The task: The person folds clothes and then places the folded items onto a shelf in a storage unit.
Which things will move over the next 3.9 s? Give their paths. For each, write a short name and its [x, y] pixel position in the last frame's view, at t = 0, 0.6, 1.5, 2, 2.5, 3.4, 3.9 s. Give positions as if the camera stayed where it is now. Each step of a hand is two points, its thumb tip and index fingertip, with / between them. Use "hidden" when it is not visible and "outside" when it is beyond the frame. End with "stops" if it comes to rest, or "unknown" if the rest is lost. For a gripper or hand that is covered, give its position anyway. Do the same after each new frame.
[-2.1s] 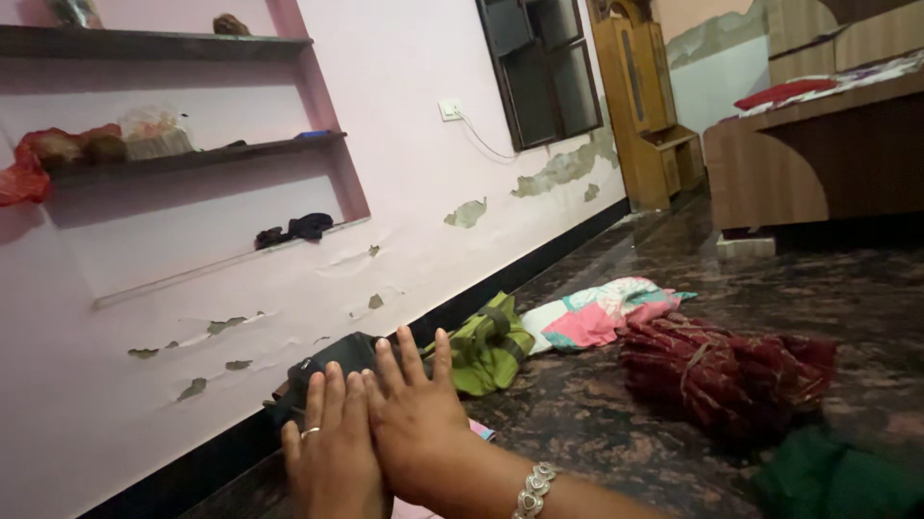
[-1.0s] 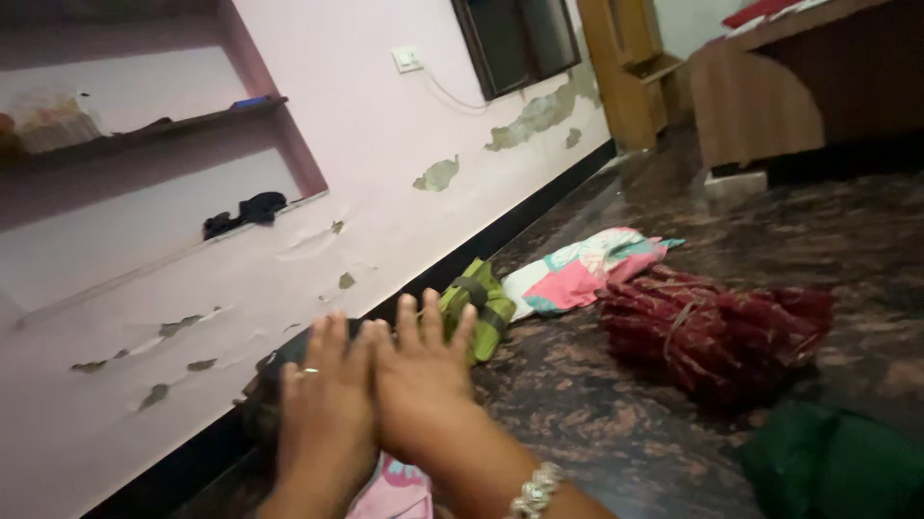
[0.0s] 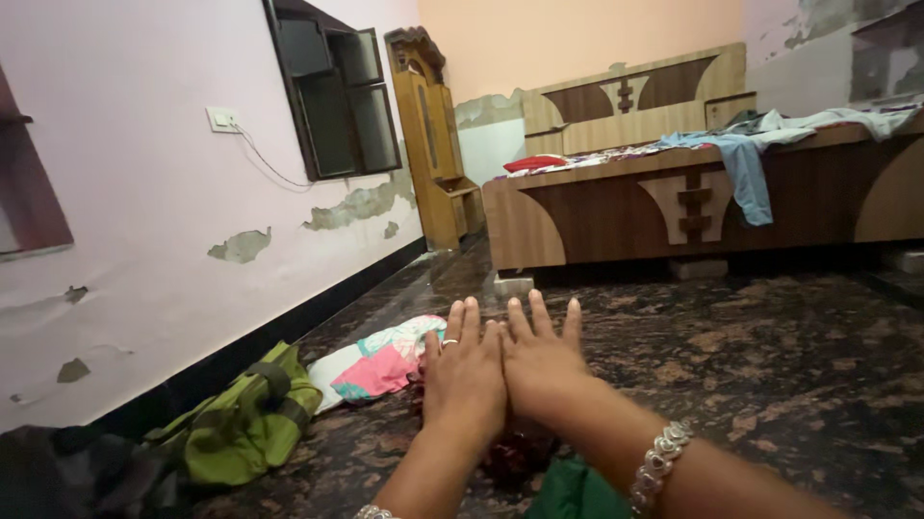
left hand: [494, 364]/[491, 323] [539, 381]/[531, 332] [618, 462]/[612, 415] [637, 477]/[633, 432] [641, 489]/[635, 445] outside/[640, 495] [579, 504]/[567, 460]
right hand: [510, 400]/[500, 321] [548, 416]/[539, 332] [629, 486]/[622, 419] [650, 493]/[640, 433] [657, 510]/[647, 454] outside/[647, 504] outside/[574, 476]

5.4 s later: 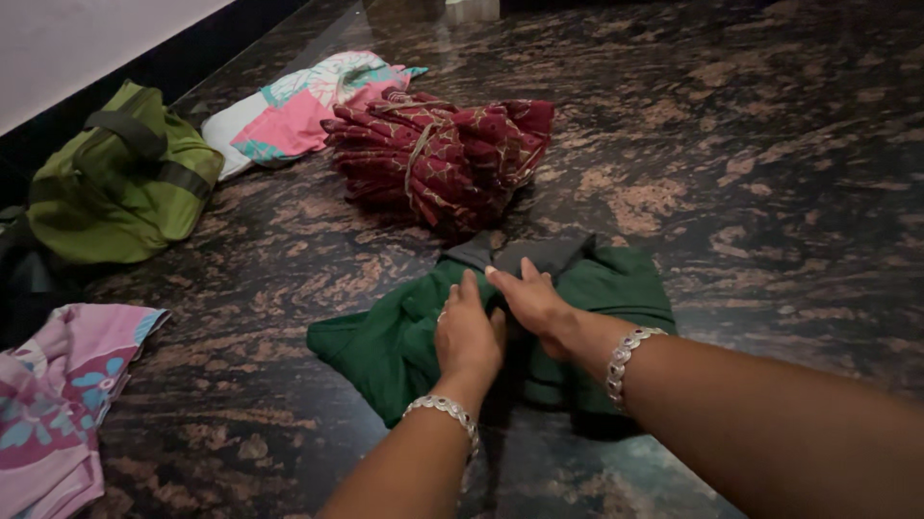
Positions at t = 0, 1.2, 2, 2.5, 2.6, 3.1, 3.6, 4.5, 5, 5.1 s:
dark green garment with grey part: [426, 334] [429, 327] [446, 331] [455, 331] [455, 324] [469, 312] [450, 292] [432, 327] [463, 338] [465, 345]
left hand: [497, 316]/[465, 271] [499, 301]/[475, 272] [460, 319]/[352, 314] [435, 321]/[394, 325] [443, 303]/[393, 292] [486, 317]/[416, 285] [407, 269]/[362, 258] [508, 365]/[510, 292] [450, 318]/[385, 333] [450, 330]/[415, 352]
right hand: [491, 268]/[529, 262] [485, 279]/[529, 277] [477, 320]/[492, 273] [473, 331]/[510, 307] [475, 325]/[508, 293] [522, 273]/[509, 284] [515, 267]/[520, 288] [522, 273]/[498, 305] [467, 308]/[483, 330] [462, 313]/[456, 336]

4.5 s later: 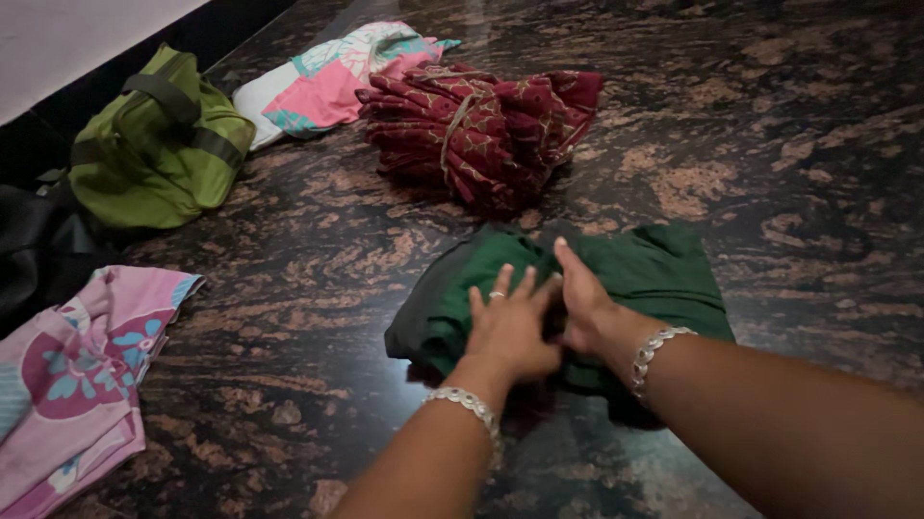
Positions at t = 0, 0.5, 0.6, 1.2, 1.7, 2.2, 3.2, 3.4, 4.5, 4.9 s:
dark green garment with grey part: [469, 303] [501, 315] [503, 323] [492, 267] [505, 144] [521, 110] [436, 67] [426, 47] [418, 28] [370, 40]
left hand: [548, 345]/[553, 270] [488, 294]/[419, 307] [488, 307]/[450, 328] [473, 249]/[489, 256] [444, 118]/[471, 127] [444, 71]/[483, 84] outside/[430, 20] outside/[413, 12] outside outside
right hand: [563, 251]/[534, 284] [507, 284]/[520, 309] [502, 290]/[493, 313] [572, 176]/[493, 204] [587, 100]/[505, 132] [567, 71]/[477, 108] outside/[441, 13] outside/[413, 4] outside outside

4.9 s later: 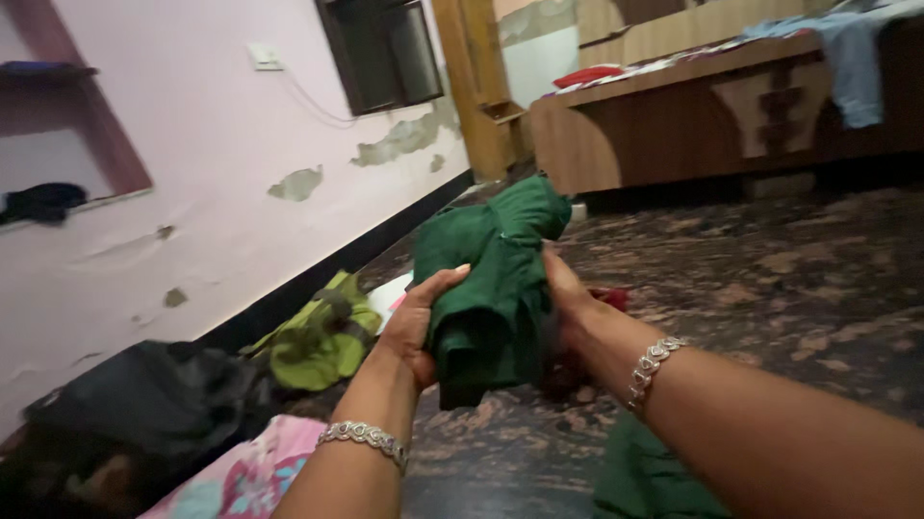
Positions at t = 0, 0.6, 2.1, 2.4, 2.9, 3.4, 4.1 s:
dark green garment with grey part: [487, 293] [289, 394] hidden hidden hidden hidden hidden
left hand: [463, 267]/[484, 274] [255, 363]/[293, 369] unknown
right hand: [530, 234]/[476, 258] [329, 307]/[264, 339] unknown

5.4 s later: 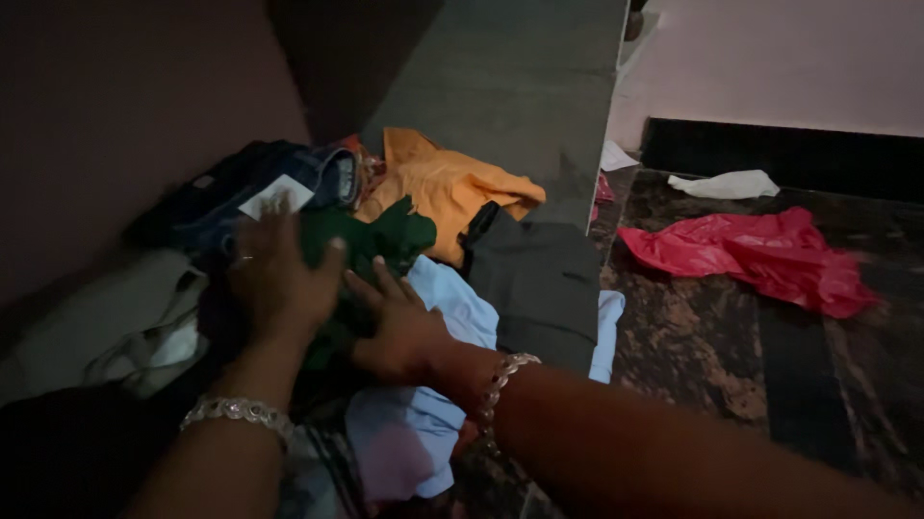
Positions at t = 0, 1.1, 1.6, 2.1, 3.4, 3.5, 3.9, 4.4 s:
dark green garment with grey part: [354, 267] [461, 293] [461, 293] [461, 293] hidden hidden hidden hidden
left hand: [342, 241]/[287, 185] [475, 277]/[461, 220] [709, 267]/[690, 199] outside unknown
right hand: [351, 354]/[351, 273] [489, 346]/[500, 260] [705, 319]/[740, 227] outside unknown

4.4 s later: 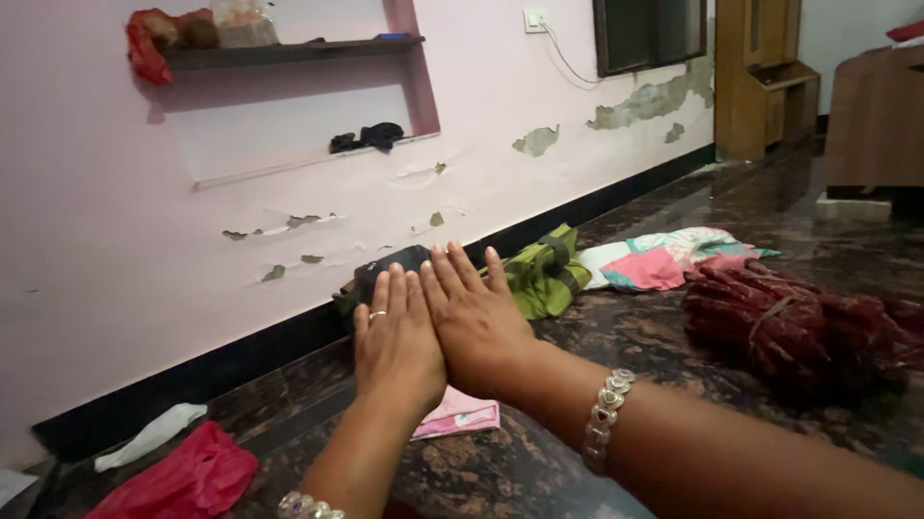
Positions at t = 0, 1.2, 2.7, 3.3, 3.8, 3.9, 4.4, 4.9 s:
left hand: [426, 323]/[408, 270] [448, 292]/[453, 238] [668, 215]/[674, 148] [698, 222]/[704, 155] [799, 233]/[793, 166] [807, 230]/[801, 164] [734, 260]/[748, 192] [709, 243]/[719, 189]
right hand: [439, 333]/[428, 262] [479, 311]/[477, 241] [684, 224]/[689, 144] [713, 233]/[720, 157] [821, 243]/[820, 164] [824, 240]/[825, 162] [752, 260]/[751, 189] [734, 255]/[744, 185]

